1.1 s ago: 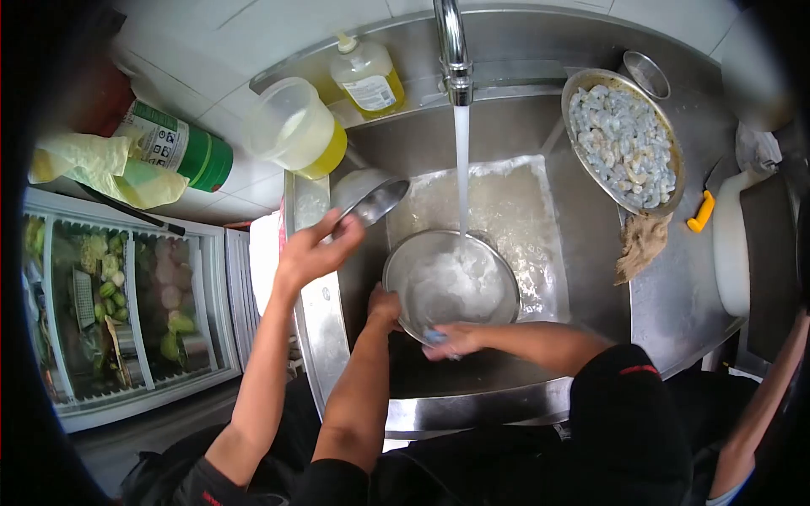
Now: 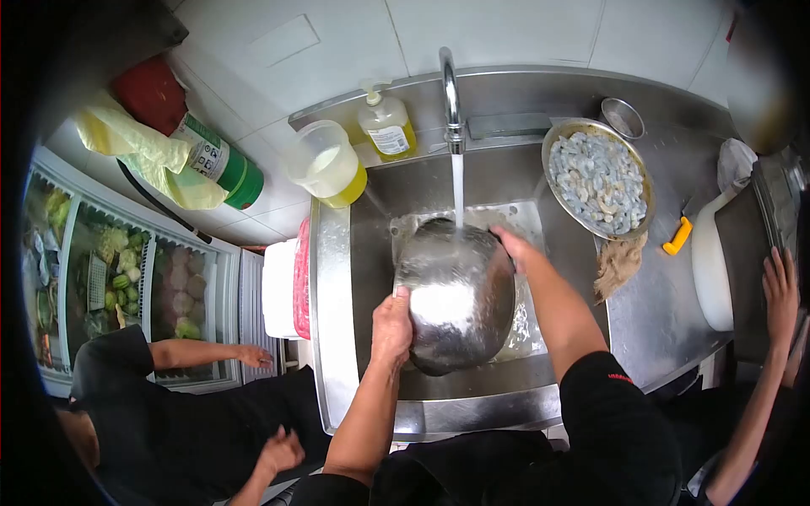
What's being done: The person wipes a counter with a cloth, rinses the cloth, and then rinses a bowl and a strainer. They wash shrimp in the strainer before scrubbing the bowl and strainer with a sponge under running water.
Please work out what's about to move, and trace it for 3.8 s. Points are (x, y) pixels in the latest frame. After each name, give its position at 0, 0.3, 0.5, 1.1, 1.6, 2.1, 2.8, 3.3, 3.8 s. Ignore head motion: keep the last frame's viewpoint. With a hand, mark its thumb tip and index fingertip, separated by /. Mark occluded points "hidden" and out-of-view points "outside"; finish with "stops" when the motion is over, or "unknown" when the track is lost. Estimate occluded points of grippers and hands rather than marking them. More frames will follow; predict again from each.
large steel bowl: (456, 296) (430, 254) (429, 255) (439, 270) (426, 307) (417, 315) (414, 309) (407, 296) (419, 296)
blue sponge: (459, 315) (468, 303) (454, 238) (454, 331) (294, 157) (335, 201) (395, 263) (426, 268) (404, 257)
left hand: (403, 285)/(418, 294) (395, 248)/(414, 255) (411, 247)/(419, 262) (396, 262)/(415, 269) (416, 298)/(420, 307) (427, 311)/(427, 317) (395, 271)/(407, 284) (379, 272)/(395, 285) (384, 256)/(400, 267)
right hand: (491, 230)/(480, 243) (466, 293)/(476, 288) (445, 248)/(459, 220) (451, 335)/(459, 327) (302, 167)/(298, 148) (331, 166)/(338, 146) (398, 277)/(392, 243) (434, 287)/(432, 262) (406, 281)/(400, 259)

